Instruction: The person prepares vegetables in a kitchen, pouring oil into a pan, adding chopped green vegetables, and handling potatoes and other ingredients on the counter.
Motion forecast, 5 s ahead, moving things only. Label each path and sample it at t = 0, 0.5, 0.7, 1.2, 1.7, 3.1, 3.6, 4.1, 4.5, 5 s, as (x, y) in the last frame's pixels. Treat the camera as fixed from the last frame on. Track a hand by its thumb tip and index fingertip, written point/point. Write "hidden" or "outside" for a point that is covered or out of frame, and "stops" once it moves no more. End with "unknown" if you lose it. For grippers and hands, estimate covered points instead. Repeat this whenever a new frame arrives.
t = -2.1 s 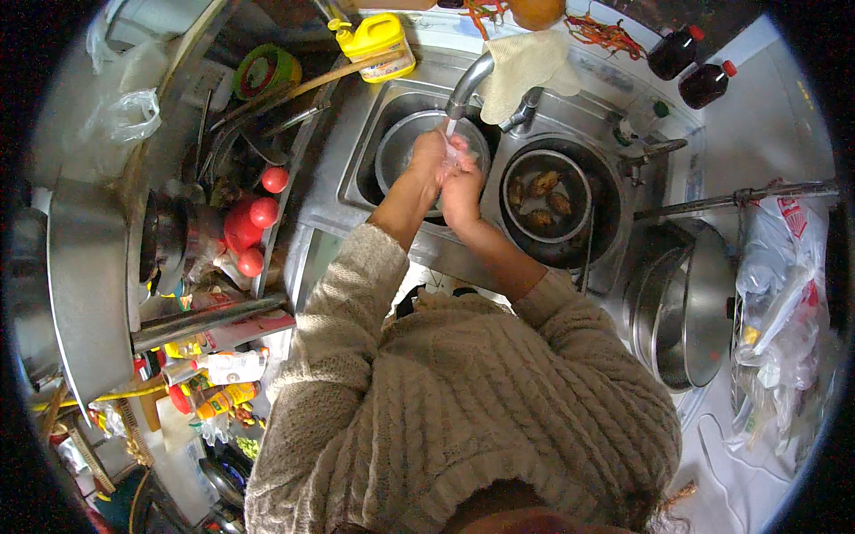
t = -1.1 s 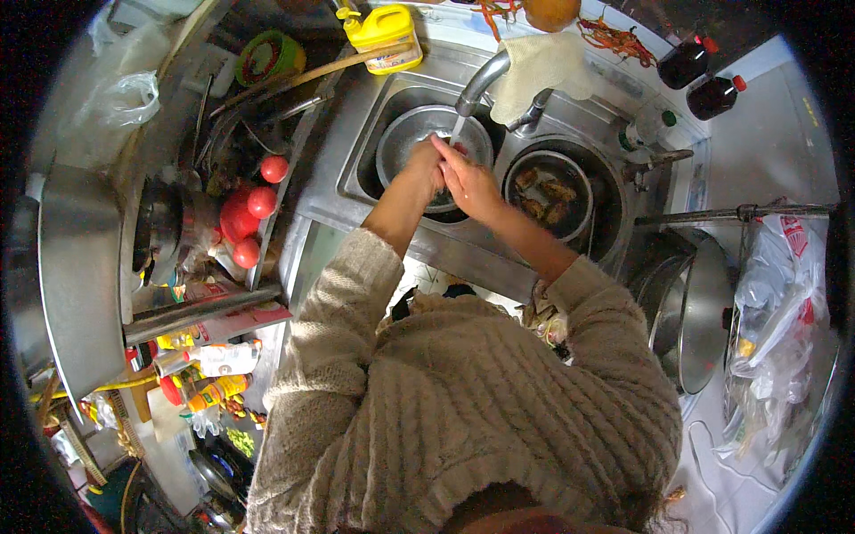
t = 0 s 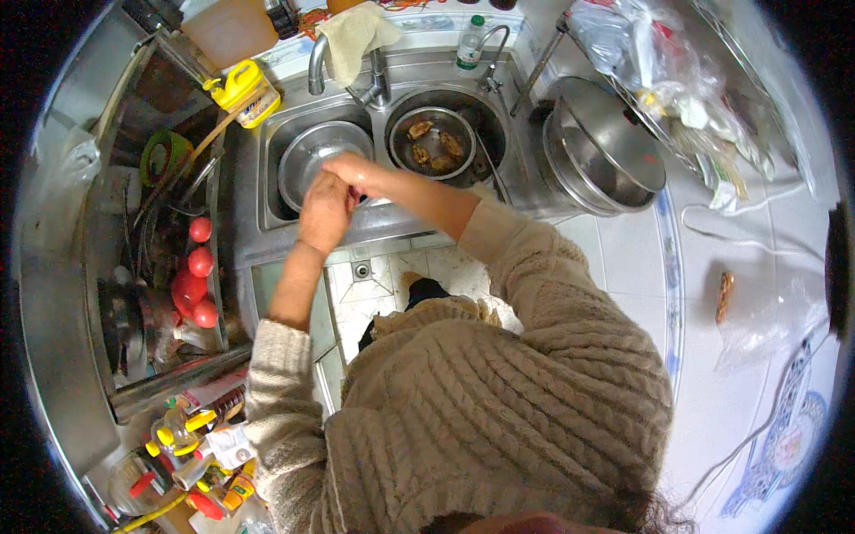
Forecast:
white plastic bag with red print: (608, 29) (608, 29) (608, 29) (608, 29) (600, 18) (603, 206) (648, 203) (618, 121) (619, 121) (638, 157)
clear plastic bag of pale food: hidden hidden hidden (645, 52) (645, 52) (645, 52) (630, 45) outside (452, 108) (568, 180)
left hand: (347, 195)/(347, 182) (343, 304)/(346, 281) (347, 368)/(336, 349) (337, 394)/(329, 384) (348, 365)/(336, 352) (590, 53)/(593, 32) (650, 32)/(642, 5) outside (460, 56)/(451, 46) (631, 146)/(637, 100)
right hand: (323, 166)/(323, 180) (416, 212)/(403, 195) (471, 257)/(468, 242) (583, 127)/(590, 114) (611, 28)/(625, 1) (676, 206)/(659, 175) (710, 232)/(707, 197) (670, 123)/(667, 103) (667, 120)/(666, 99) (657, 145)/(654, 101)

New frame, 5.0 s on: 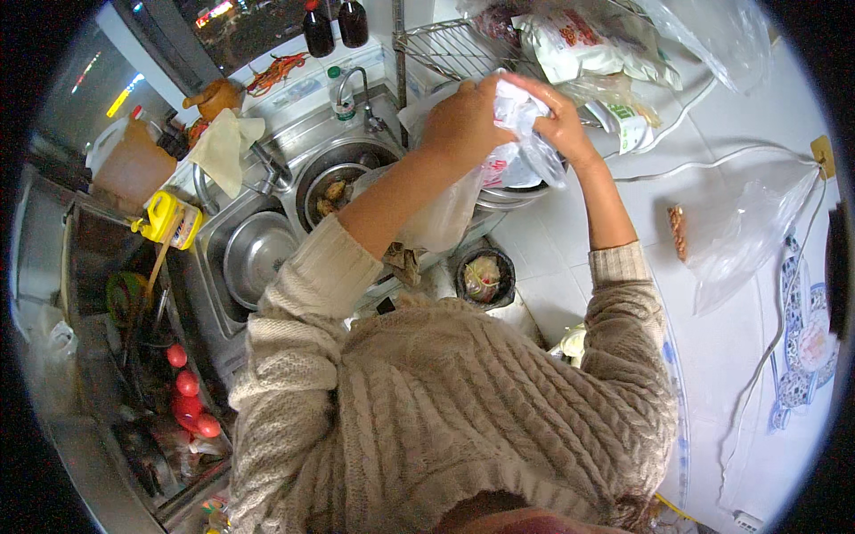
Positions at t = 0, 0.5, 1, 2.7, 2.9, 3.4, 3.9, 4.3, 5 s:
white plastic bag with red print: (518, 140) (415, 167) (359, 177) (468, 36) stops
clear plastic bag of pale food: (438, 207) (380, 228) (345, 238) (371, 175) (334, 261) (306, 388) (387, 508) outside outside
small clear bag with yellow item: hidden (470, 134) (460, 127) (513, 63) (513, 63) hidden hidden hidden hidden
left hand: (503, 133)/(492, 84) (373, 147)/(376, 126) (310, 171)/(309, 150) (344, 46)/(358, 54) (251, 150)/(286, 146) (257, 403)/(254, 383) (357, 512)/(353, 511) outside outside
right hand: (533, 118)/(510, 75) (520, 132)/(503, 103) (500, 106)/(486, 92) (428, 94)/(442, 77) (327, 227)/(327, 206) (282, 370)/(278, 370) (347, 515)/(332, 520) outside outside

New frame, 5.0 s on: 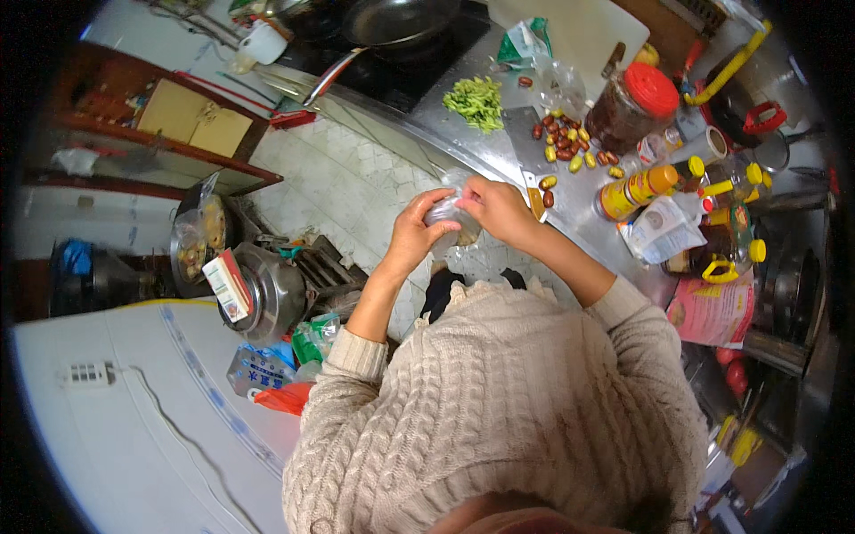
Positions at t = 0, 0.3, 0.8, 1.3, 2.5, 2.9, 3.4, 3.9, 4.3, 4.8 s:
clear plastic bag of pale food: (454, 220) (443, 204) (531, 193) (579, 201) (584, 188) stops
large heap of chopped green vegetables: (474, 103) (474, 103) (474, 103) (474, 103) (489, 119) (487, 110) (424, 16) (403, 24) stops
left hand: (454, 218)/(448, 200) (432, 200)/(431, 197) (530, 185)/(549, 177) (574, 183)/(588, 176) (473, 119)/(497, 104) (477, 117)/(490, 101) (410, 23)/(424, 6) outside (435, 159)/(436, 150) (455, 138)/(458, 126)
right hand: (460, 209)/(472, 202) (470, 201)/(480, 196) (554, 212)/(565, 196) (615, 216)/(624, 196) (482, 131)/(503, 110) (478, 109)/(494, 99) (417, 16)/(424, 6) outside (530, 196)/(531, 193) (530, 193)/(533, 185)

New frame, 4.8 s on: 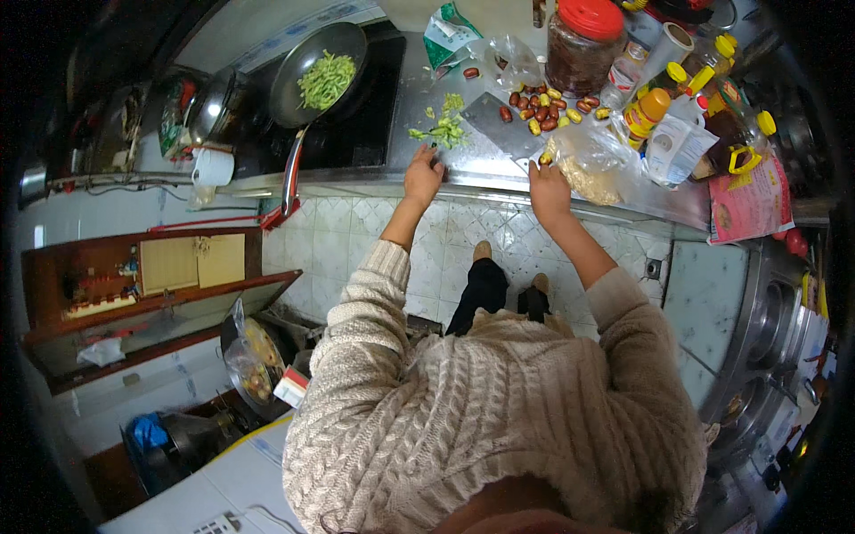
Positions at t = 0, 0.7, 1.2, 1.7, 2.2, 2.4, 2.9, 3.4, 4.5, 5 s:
small bunch of chopped green vegetables: (444, 128) (451, 126) (453, 133) (440, 133) (439, 132) (422, 127) hidden hidden hidden hidden
cleaver with orange and white handle: (500, 125) (497, 118) (493, 121) (490, 137) (461, 143) (434, 138) (348, 108) (458, 170) (461, 123) (468, 126)
left hand: (439, 163)/(435, 149) (451, 90)/(461, 84) (450, 118)/(466, 110) (434, 123)/(429, 105) (456, 141)/(442, 118) (437, 132)/(422, 115) (288, 60)/(282, 58) (411, 147)/(410, 147) (421, 162)/(428, 149) (413, 156)/(413, 131)
right hand: (537, 178)/(535, 168) (510, 177)/(517, 158) (505, 176)/(513, 159) (493, 184)/(492, 184) (464, 189)/(463, 198) (432, 193)/(431, 194) (358, 150)/(367, 133) (487, 236)/(491, 214) (492, 171)/(488, 157) (554, 231)/(552, 220)

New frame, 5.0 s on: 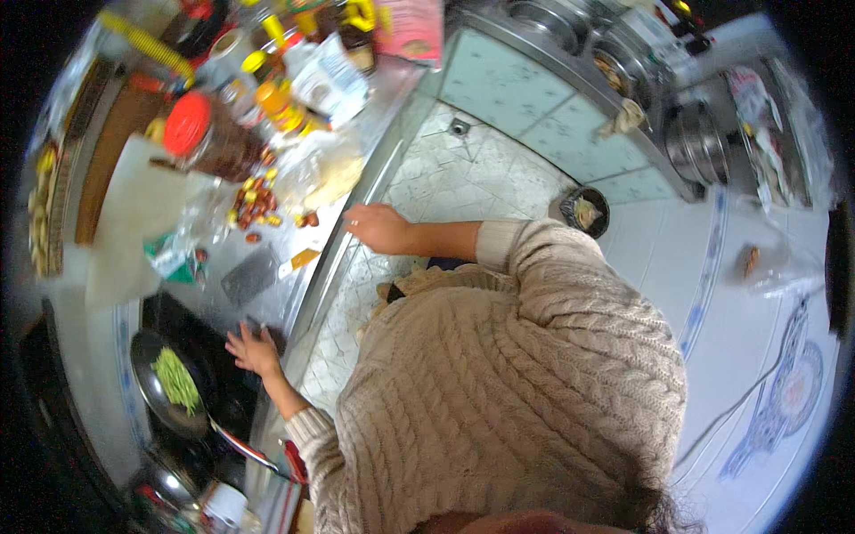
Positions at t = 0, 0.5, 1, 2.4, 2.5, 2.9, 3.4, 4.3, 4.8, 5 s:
cleaver with orange and white handle: (251, 276) (251, 276) (251, 276) (243, 271) (245, 270) (250, 265) (250, 264) (251, 264) (249, 258) (250, 267)
crumpled beige rag: (624, 119) (635, 117) (571, 110) (194, 304) (199, 312) (203, 290) (206, 285) (208, 283) (196, 286) (195, 308)
left hand: (264, 331)/(242, 322) (248, 342)/(236, 333) (266, 336)/(253, 328) (227, 292)/(221, 287) (235, 298)/(228, 295) (238, 282)/(238, 280) (237, 282)/(238, 281) (231, 290)/(226, 283) (227, 290)/(217, 281) (225, 304)/(213, 300)
right hand: (368, 233)/(358, 230) (612, 128)/(617, 128) (568, 117)/(563, 119) (305, 250)/(284, 248) (307, 247)/(285, 246) (309, 247)/(285, 246) (308, 248)/(283, 246) (307, 247)/(285, 244) (315, 250)/(294, 242) (314, 250)/(292, 243)

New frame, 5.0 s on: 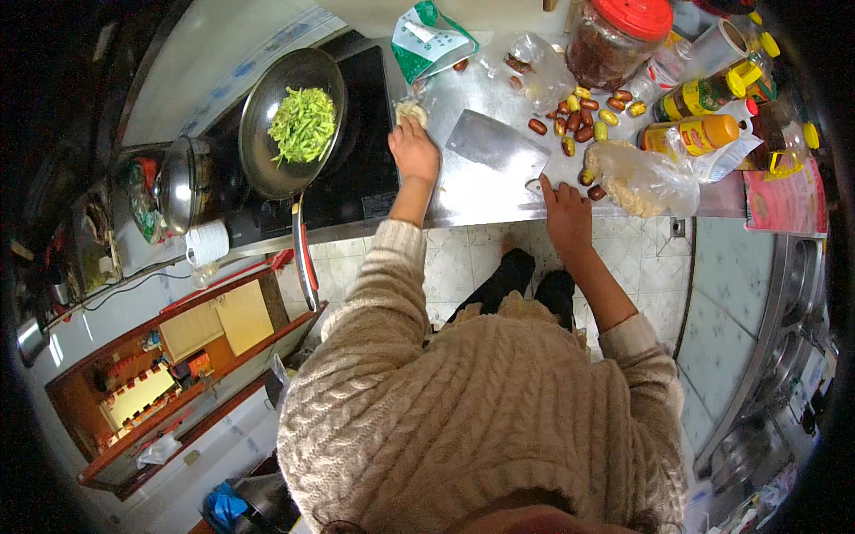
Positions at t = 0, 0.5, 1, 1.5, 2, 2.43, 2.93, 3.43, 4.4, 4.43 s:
cleaver with orange and white handle: (497, 146) (501, 140) (503, 135) (467, 140) (457, 129) (430, 110) (440, 129) (437, 115) stops
crumpled beige rag: (410, 113) (439, 146) (431, 131) (417, 173) (427, 188) (421, 185) (410, 221) (396, 230) (387, 233) (387, 232)
left hand: (420, 130)/(412, 113) (434, 157)/(441, 138) (433, 142)/(433, 128) (421, 187)/(415, 171) (432, 200)/(420, 183) (431, 213)/(422, 207) (415, 250)/(407, 244) (401, 258)/(391, 250) (393, 262)/(382, 253) (392, 262)/(381, 254)
right hand: (555, 203)/(548, 176) (554, 203)/(548, 175) (547, 204)/(541, 178) (511, 196)/(497, 165) (497, 184)/(483, 150) (455, 165)/(451, 134) (464, 184)/(459, 152) (453, 163)/(457, 136) (451, 179)/(450, 147) (451, 178)/(449, 147)

